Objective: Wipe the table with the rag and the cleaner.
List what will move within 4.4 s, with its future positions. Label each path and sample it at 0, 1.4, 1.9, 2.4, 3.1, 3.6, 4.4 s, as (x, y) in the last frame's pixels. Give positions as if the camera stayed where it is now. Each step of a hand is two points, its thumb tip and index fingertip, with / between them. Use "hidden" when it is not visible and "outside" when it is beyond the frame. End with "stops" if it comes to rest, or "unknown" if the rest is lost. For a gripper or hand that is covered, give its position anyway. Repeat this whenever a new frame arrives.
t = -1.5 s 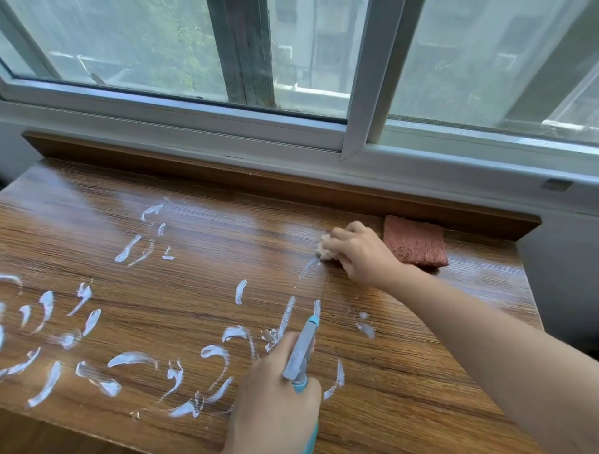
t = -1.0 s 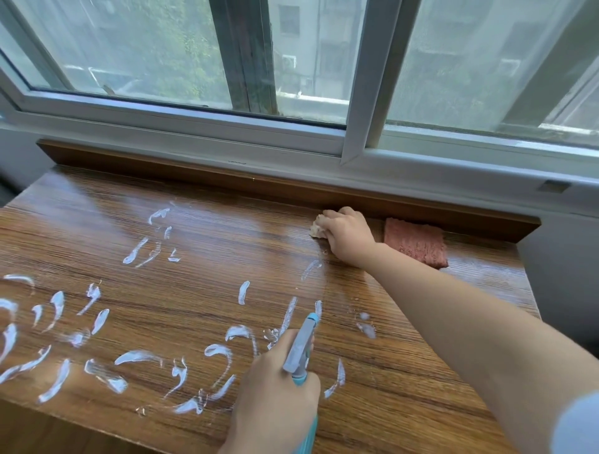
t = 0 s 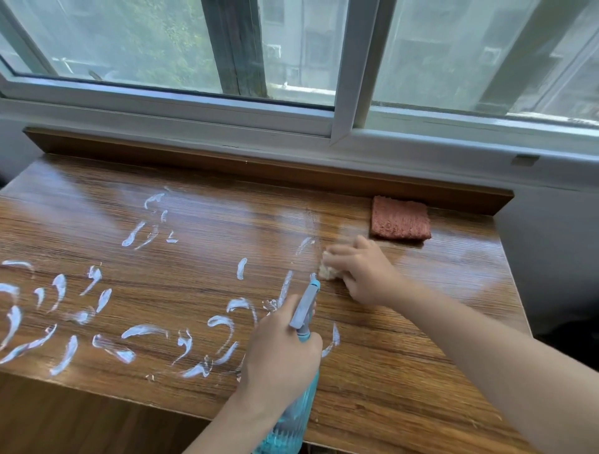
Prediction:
turquoise spray bottle: (294, 384) (247, 398) outside outside outside outside (137, 446)
cream-white rag: (328, 267) (331, 368) (326, 348) (376, 334) (322, 402) (278, 410) (323, 357)
left hand: (305, 333)/(314, 321) (277, 341)/(284, 333) (250, 404)/(250, 406) (280, 449)/(293, 439) (211, 429)/(227, 419) (189, 403)/(183, 407) (190, 385)/(188, 387)
right hand: (352, 271)/(333, 272) (348, 389)/(326, 372) (343, 364)/(322, 344) (390, 351)/(381, 338) (329, 424)/(326, 396) (286, 441)/(275, 411) (325, 381)/(326, 355)

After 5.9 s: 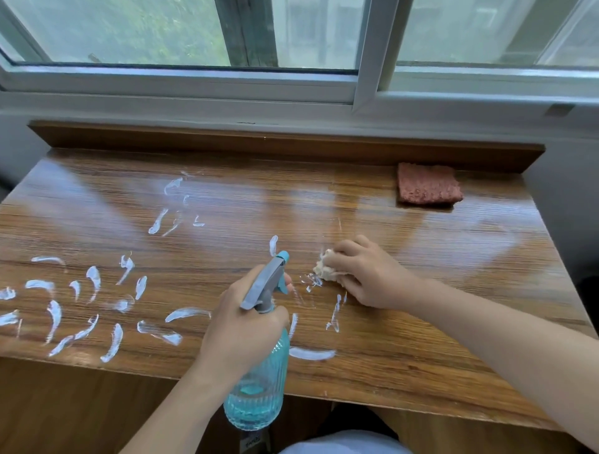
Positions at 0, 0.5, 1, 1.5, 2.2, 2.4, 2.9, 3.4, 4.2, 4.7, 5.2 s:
turquoise spray bottle: (262, 360) (262, 357) (256, 339) (250, 331) (236, 364) (230, 371) (224, 380) (232, 383) (227, 401) (228, 391) (224, 385)
cream-white rag: (326, 269) (327, 239) (339, 187) (317, 254) (310, 295) (338, 239) (345, 276) (337, 300) (332, 317) (315, 354) (322, 305)
left hand: (277, 308)/(291, 288) (279, 306)/(292, 283) (271, 295)/(282, 267) (265, 291)/(276, 262) (259, 314)/(276, 291) (256, 318)/(271, 300) (248, 326)/(265, 306) (256, 335)/(272, 319) (252, 347)/(265, 328) (251, 341)/(266, 324) (241, 333)/(259, 315)
right hand: (342, 278)/(327, 269) (340, 245)/(327, 234) (348, 191)/(344, 188) (329, 263)/(317, 251) (329, 306)/(308, 293) (347, 246)/(340, 231) (351, 291)/(346, 268) (347, 312)/(336, 289) (335, 333)/(332, 310) (320, 339)/(317, 335) (324, 319)/(325, 297)

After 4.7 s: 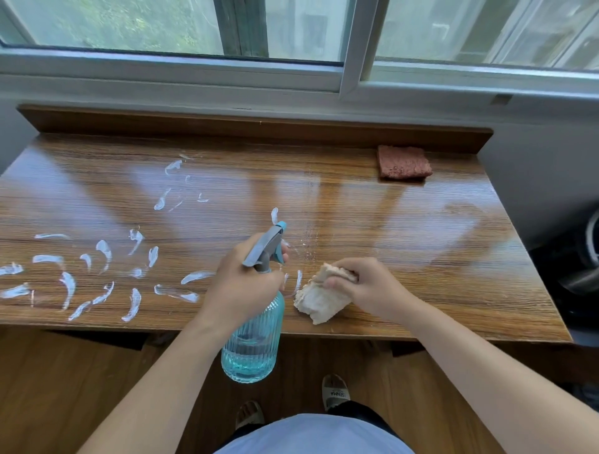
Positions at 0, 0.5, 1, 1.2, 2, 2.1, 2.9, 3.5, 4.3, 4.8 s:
turquoise spray bottle: (257, 316) (253, 313) (252, 310) (254, 310) (252, 319) (251, 319) (242, 325) (221, 320) (240, 300) (208, 294)
cream-white rag: (323, 294) (326, 253) (335, 264) (337, 249) (323, 235) (314, 263) (299, 297) (286, 303) (287, 259) (301, 220)
left hand: (273, 277)/(286, 261) (263, 273)/(279, 255) (263, 268)/(277, 250) (266, 268)/(280, 253) (266, 281)/(277, 261) (267, 281)/(278, 261) (257, 288)/(268, 269) (240, 284)/(254, 266) (251, 268)/(258, 243) (228, 258)/(240, 247)
right hand: (327, 281)/(323, 279) (329, 264)/(328, 247) (346, 279)/(333, 258) (341, 261)/(342, 246) (329, 241)/(325, 217) (326, 279)/(315, 248) (315, 319)/(297, 288) (300, 325)/(288, 290) (304, 273)/(290, 247) (305, 230)/(304, 209)

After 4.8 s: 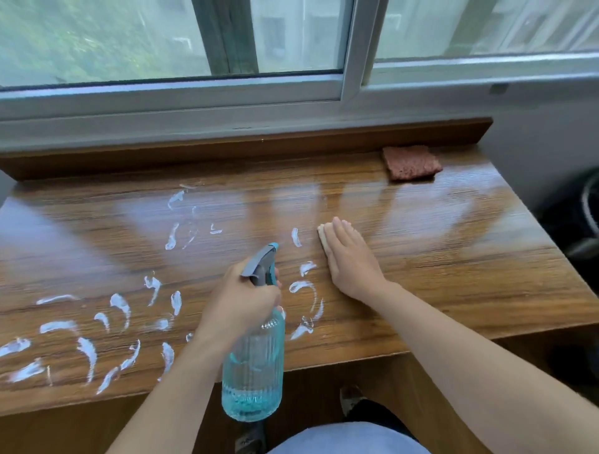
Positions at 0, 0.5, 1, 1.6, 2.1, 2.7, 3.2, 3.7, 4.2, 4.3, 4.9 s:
turquoise spray bottle: (256, 341) (218, 350) (222, 327) (239, 323) (226, 331) (227, 336) (224, 338) (201, 352) (192, 381) (191, 387) (219, 395)
cream-white rag: (325, 238) (333, 261) (324, 190) (295, 195) (295, 202) (294, 215) (310, 237) (313, 299) (280, 331) (296, 317) (318, 271)
left hand: (270, 297)/(280, 283) (237, 305)/(241, 296) (232, 286)/(244, 265) (249, 283)/(257, 260) (235, 289)/(248, 266) (239, 297)/(251, 274) (240, 301)/(252, 277) (221, 313)/(230, 292) (218, 336)/(232, 317) (215, 341)/(233, 318) (235, 349)/(248, 324)
right hand: (331, 248)/(326, 226) (335, 278)/(343, 248) (330, 198)/(327, 178) (300, 198)/(294, 182) (302, 206)/(294, 193) (301, 222)/(295, 205) (319, 245)/(314, 222) (314, 305)/(304, 275) (294, 347)/(280, 313) (305, 325)/(290, 298) (320, 276)/(319, 252)

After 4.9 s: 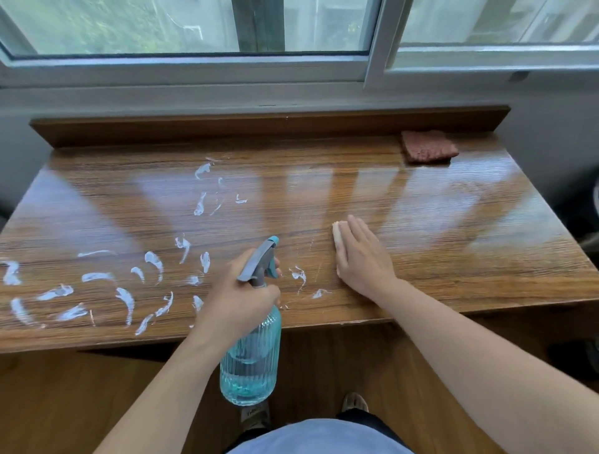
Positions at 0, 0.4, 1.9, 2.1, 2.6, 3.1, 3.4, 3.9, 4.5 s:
turquoise spray bottle: (256, 331) (257, 327) (287, 362) (288, 361) (265, 349) (259, 350) (261, 347) (251, 386) (238, 372)
cream-white rag: (339, 240) (326, 299) (390, 314) (361, 308) (316, 316) (380, 261) (308, 274) (348, 250) (320, 242)
left hand: (269, 294)/(281, 273) (273, 289)/(284, 269) (301, 320)/(312, 300) (301, 320)/(312, 301) (278, 312)/(291, 291) (271, 309)/(284, 290) (273, 307)/(285, 288) (270, 326)/(273, 322) (254, 321)/(264, 303)
right hand: (340, 243)/(340, 222) (333, 313)/(317, 273) (395, 331)/(379, 288) (364, 335)/(356, 288) (313, 315)/(308, 284) (378, 266)/(378, 234) (308, 278)/(304, 243) (354, 254)/(344, 225) (320, 243)/(321, 214)

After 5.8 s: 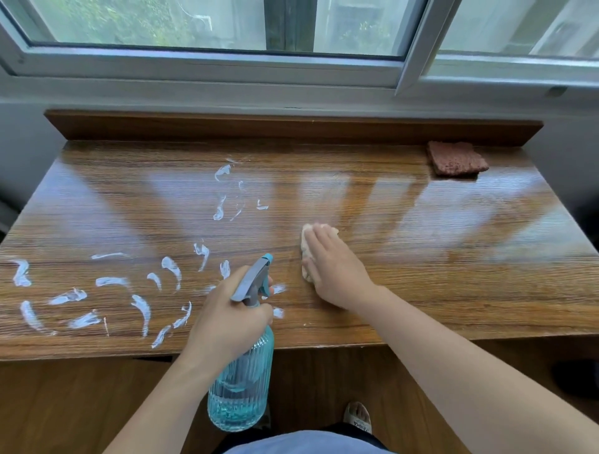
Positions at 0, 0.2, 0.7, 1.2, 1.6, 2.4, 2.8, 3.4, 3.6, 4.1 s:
turquoise spray bottle: (245, 354) (248, 344) (254, 313) (249, 298) (244, 305) (255, 235) (262, 216) (254, 216) stops
cream-white rag: (309, 251) (338, 284) (347, 241) (329, 216) (344, 259) (320, 237) (324, 267) (331, 276) (340, 275) (417, 232)
left hand: (262, 308)/(272, 289) (263, 303)/(277, 281) (269, 273)/(284, 253) (260, 259)/(273, 240) (255, 267)/(267, 243) (260, 205)/(263, 187) (262, 192)/(267, 167) (298, 274)/(289, 265) (330, 273)/(315, 254) (396, 227)/(390, 212)
right hand: (306, 258)/(308, 229) (329, 297)/(328, 256) (344, 252)/(345, 228) (321, 224)/(326, 213) (345, 272)/(338, 247) (313, 246)/(315, 226) (324, 277)/(318, 249) (317, 266)/(318, 245) (328, 262)/(340, 253) (434, 236)/(438, 197)

